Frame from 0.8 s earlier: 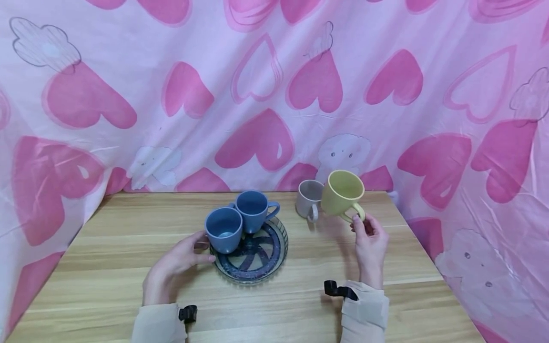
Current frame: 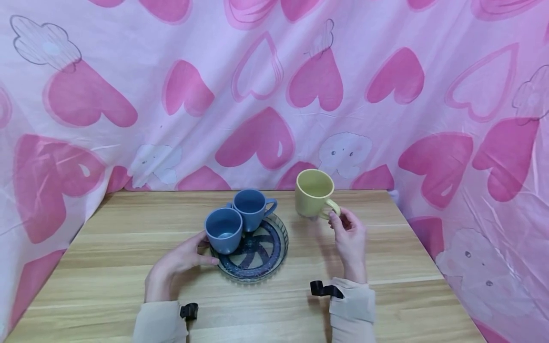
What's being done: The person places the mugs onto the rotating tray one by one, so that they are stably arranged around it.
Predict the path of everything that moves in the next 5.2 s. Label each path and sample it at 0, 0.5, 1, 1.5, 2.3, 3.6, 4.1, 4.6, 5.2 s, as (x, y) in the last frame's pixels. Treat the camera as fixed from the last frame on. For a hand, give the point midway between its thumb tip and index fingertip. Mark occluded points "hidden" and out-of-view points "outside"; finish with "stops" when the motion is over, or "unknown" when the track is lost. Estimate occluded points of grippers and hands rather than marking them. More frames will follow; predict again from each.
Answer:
yellow mug: (314, 193) (297, 197) (289, 205) (282, 209) (279, 212) (270, 217) stops
right hand: (334, 213) (318, 215) (308, 224) (301, 228) (296, 232) (289, 234) (289, 234) (288, 233) (292, 229)

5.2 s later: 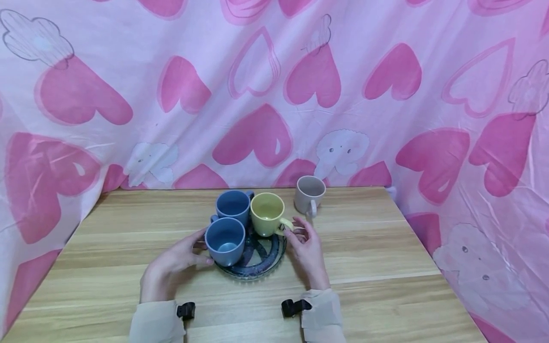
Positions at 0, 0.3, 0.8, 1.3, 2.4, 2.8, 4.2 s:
right hand: (290, 226) (299, 225) (318, 222) (326, 217) (322, 209) (318, 209) (314, 214)

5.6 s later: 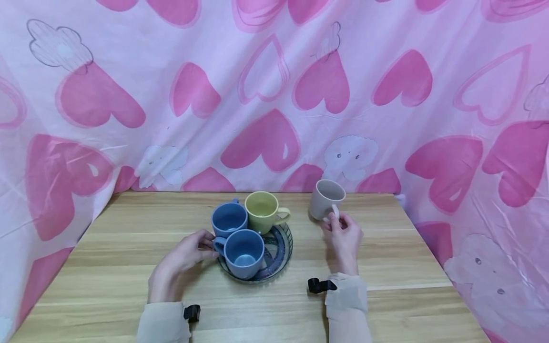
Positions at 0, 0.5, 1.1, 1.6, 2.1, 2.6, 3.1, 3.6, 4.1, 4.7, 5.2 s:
light grey mug: (327, 200) (326, 202) (324, 200) (323, 200) (313, 208) (304, 214) (294, 215) (288, 217) (282, 224) stops
right hand: (332, 215) (332, 217) (333, 218) (330, 220) (322, 229) (313, 237) (303, 239) (294, 242) (287, 249) (283, 251) (282, 251)

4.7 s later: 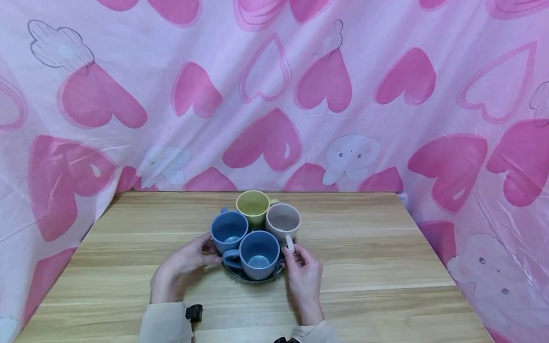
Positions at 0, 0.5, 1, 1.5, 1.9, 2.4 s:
left hand: (221, 252) (221, 252) (221, 251) (221, 252) (222, 250) (203, 250)

